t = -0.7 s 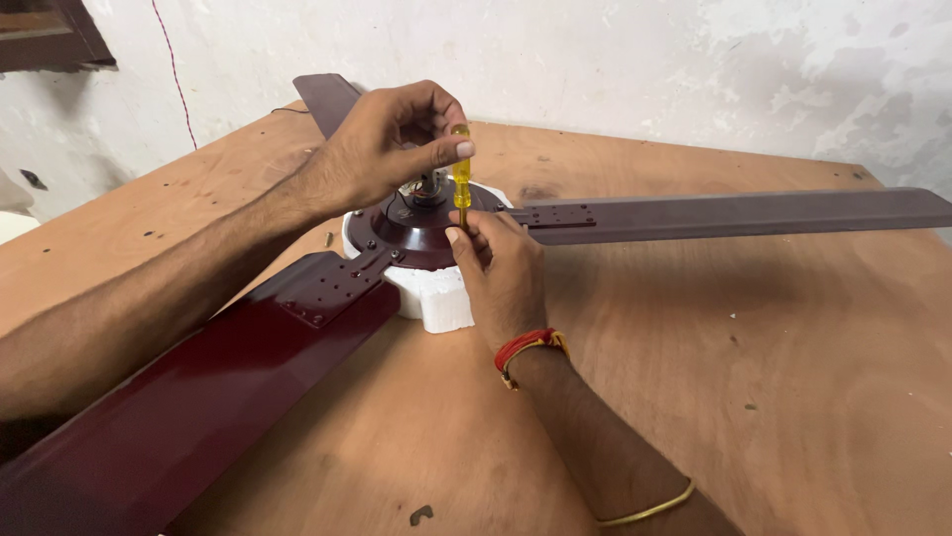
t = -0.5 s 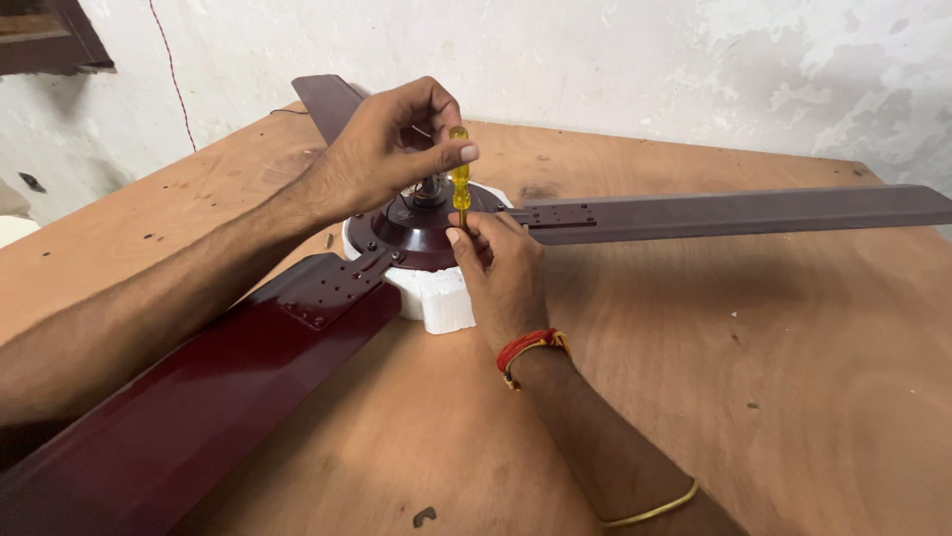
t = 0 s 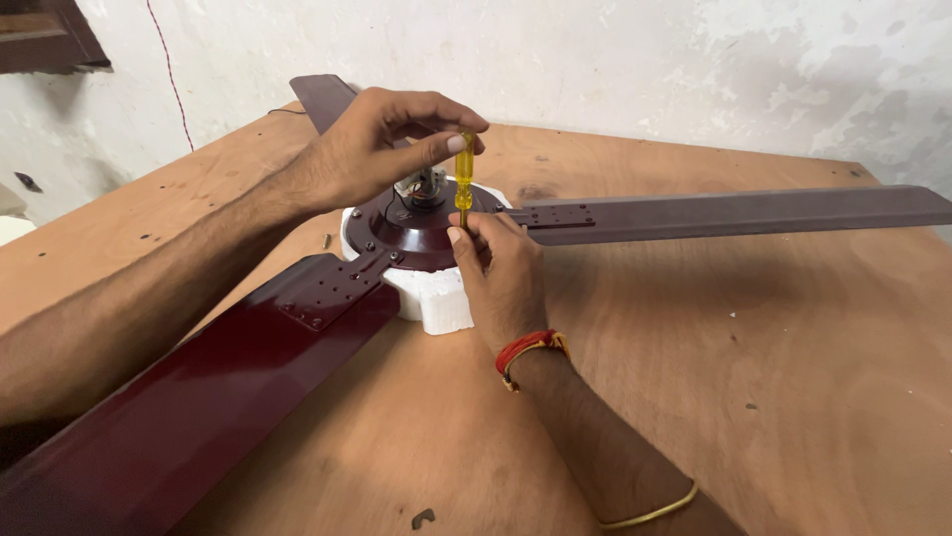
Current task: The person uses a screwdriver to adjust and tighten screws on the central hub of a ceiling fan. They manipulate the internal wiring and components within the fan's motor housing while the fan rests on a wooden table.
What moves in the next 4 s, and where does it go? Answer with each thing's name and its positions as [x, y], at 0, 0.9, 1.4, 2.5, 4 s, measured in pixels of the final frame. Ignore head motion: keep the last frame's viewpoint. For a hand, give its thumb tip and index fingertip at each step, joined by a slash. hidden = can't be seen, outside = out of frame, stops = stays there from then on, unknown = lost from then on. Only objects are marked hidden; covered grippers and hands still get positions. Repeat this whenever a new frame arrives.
left hand: [459, 142]/[479, 127] [463, 151]/[463, 133] [464, 146]/[476, 125] [460, 147]/[475, 138] [459, 151]/[455, 134]

